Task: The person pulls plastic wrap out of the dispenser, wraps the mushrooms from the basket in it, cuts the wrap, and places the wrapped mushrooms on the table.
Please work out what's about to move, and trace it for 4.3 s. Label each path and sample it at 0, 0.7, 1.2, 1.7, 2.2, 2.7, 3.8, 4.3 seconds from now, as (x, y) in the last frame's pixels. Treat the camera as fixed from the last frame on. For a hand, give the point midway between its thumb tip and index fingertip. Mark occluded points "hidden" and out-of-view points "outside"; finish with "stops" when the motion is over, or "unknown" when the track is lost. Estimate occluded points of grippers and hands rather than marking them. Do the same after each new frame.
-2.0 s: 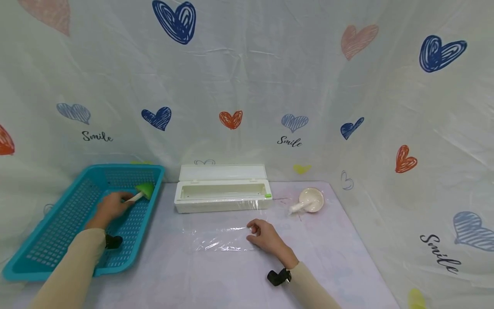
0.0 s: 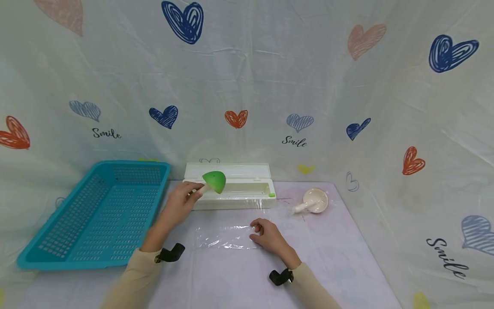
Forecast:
green-capped toy mushroom: (211, 185) (238, 214) (240, 224) (240, 224) (239, 224) (239, 224) (238, 225) (234, 222)
left hand: (198, 191) (226, 220) (228, 228) (228, 230) (229, 230) (230, 230) (230, 231) (223, 230)
right hand: (248, 234) (248, 235) (249, 236) (261, 250) (270, 242) (259, 219) (241, 214) (235, 220)

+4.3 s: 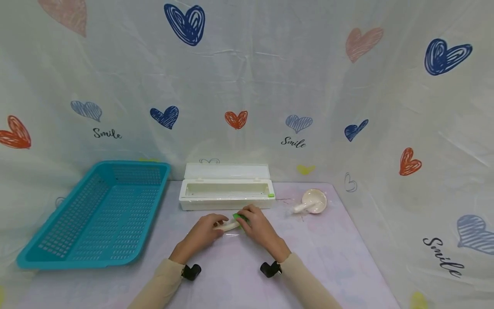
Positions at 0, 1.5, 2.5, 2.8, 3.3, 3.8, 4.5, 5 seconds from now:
green-capped toy mushroom: (234, 222) (232, 224) (234, 221) (233, 220) (235, 215) (236, 209) (237, 203) (240, 193)
clear plastic wrap sheet: (230, 228) (224, 225) (227, 223) (228, 220) (228, 215) (228, 209) (229, 203) (230, 195)
left hand: (222, 230) (202, 217) (214, 230) (212, 229) (210, 221) (214, 217) (213, 210) (212, 198)
right hand: (234, 220) (233, 221) (232, 221) (236, 219) (239, 219) (238, 212) (240, 205) (241, 195)

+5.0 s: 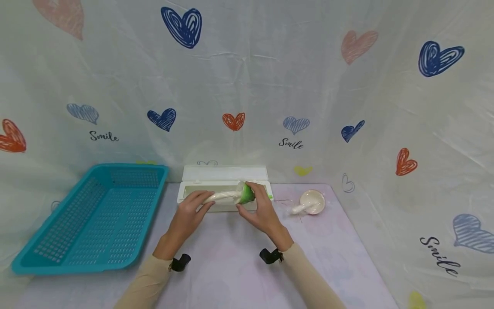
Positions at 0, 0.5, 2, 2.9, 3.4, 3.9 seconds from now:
green-capped toy mushroom: (238, 195) (239, 204) (238, 219) (238, 227) stops
clear plastic wrap sheet: (228, 197) (227, 201) (230, 220) (242, 222) (250, 218) (250, 218)
left hand: (210, 200) (213, 209) (215, 227) (228, 224) (256, 199) (268, 196)
right hand: (239, 196) (241, 204) (238, 221) (260, 196) stops

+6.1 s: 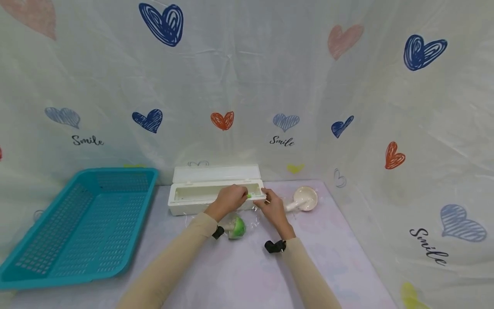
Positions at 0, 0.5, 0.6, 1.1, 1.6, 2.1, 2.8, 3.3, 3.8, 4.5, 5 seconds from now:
clear plastic wrap sheet: (233, 220) (233, 220) (233, 220) (233, 220) (233, 220) (233, 220) (233, 220) (233, 220) (233, 220) (206, 222) (204, 238)
green slide cutter on dispenser: (249, 196) (249, 196) (249, 196) (234, 197) (225, 198) hidden hidden hidden (176, 202) (171, 201) (171, 201)
left hand: (244, 199) (245, 200) (244, 200) (230, 201) (223, 201) (221, 200) (196, 202) (181, 201) (170, 202) (186, 217) (202, 239)
right hand: (255, 196) (250, 200) (250, 199) (251, 199) (250, 200) (250, 199) (250, 200) (251, 200) (250, 200) (245, 211) (232, 235)

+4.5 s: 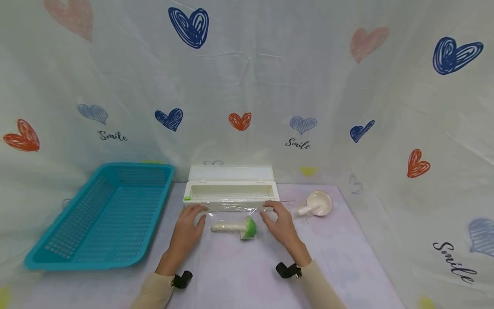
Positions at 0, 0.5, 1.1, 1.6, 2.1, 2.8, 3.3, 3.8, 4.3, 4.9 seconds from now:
green-capped toy mushroom: (242, 228) (241, 230) (240, 234) (241, 229) (245, 233) (246, 232) (249, 228) (265, 229) (296, 230) (313, 223)
clear plastic wrap sheet: (233, 219) (229, 233) (232, 239) (235, 235) (238, 240) (239, 235) (244, 229) (262, 231) (292, 230) (310, 222)
left hand: (201, 214) (216, 236) (218, 242) (217, 241) (217, 238) (215, 240) (215, 237) (237, 235) (267, 235) (285, 229)
right hand: (258, 212) (245, 235) (250, 233) (247, 226) (252, 227) (255, 229) (260, 226) (278, 231) (309, 231) (327, 223)

